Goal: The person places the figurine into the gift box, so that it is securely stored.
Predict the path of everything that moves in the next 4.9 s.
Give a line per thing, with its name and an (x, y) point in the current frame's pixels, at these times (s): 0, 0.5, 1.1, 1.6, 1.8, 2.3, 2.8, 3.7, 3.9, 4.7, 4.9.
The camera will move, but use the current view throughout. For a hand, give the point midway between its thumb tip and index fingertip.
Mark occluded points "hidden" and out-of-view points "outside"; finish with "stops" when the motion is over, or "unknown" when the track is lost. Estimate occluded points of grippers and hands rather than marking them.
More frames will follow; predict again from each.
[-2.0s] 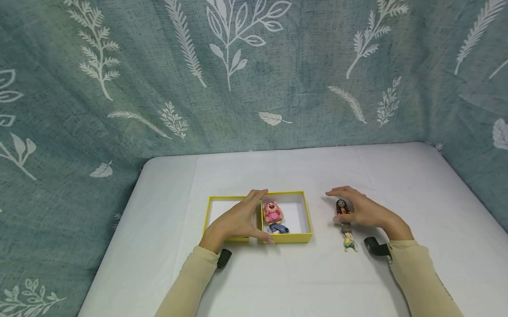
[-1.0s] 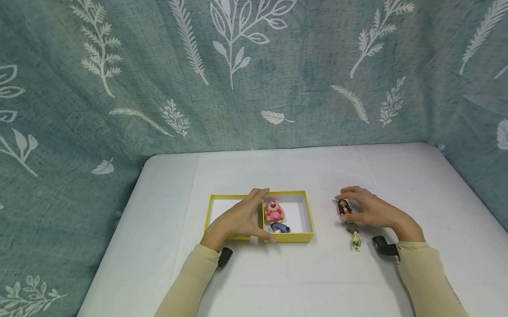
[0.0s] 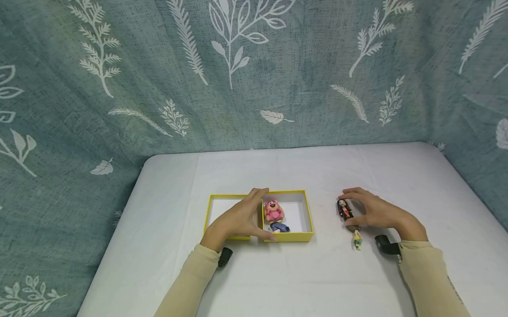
long-haired girl figurine in dark robe: (344, 210) (343, 206) (337, 206) (329, 205) (326, 206) (320, 204) (313, 201) (296, 206) stops
right hand: (344, 208) (344, 205) (338, 206) (330, 205) (326, 204) (322, 203) (314, 199) (298, 205) stops

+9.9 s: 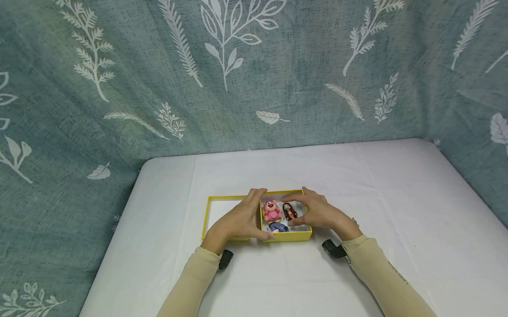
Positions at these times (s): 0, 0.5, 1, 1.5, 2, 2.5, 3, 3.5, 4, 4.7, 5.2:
right hand: (290, 211) (290, 210) (289, 210) (289, 210) (289, 210) (289, 210) (290, 210) (290, 210) (294, 207) (320, 203) (339, 216)

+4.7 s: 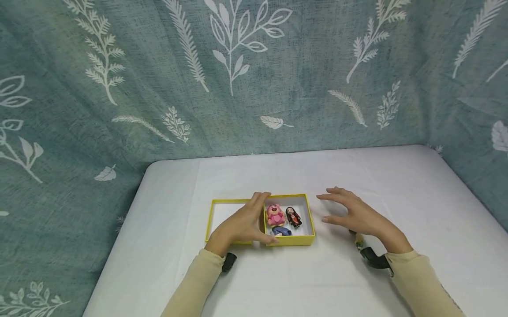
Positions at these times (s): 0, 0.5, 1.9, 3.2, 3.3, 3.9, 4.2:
small figurine in yellow and green: (357, 238) (357, 238) (358, 236) (342, 225) (340, 224) (329, 218) (321, 214)
right hand: (323, 207) (342, 221) (356, 234) (342, 223) (341, 223) (330, 216) (323, 213)

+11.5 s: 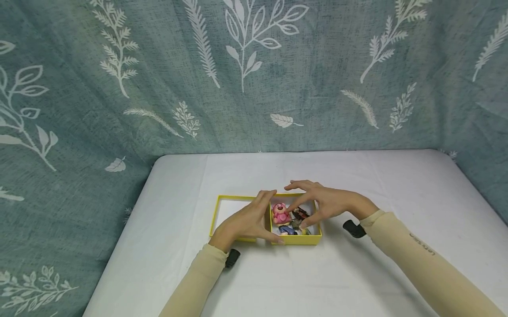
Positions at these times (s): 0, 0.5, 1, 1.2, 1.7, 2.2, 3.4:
left hand: (286, 212) (266, 209) (232, 211) (230, 212) stops
right hand: (298, 218) (297, 215) (277, 216) (269, 217) (262, 217) (258, 224) (259, 222)

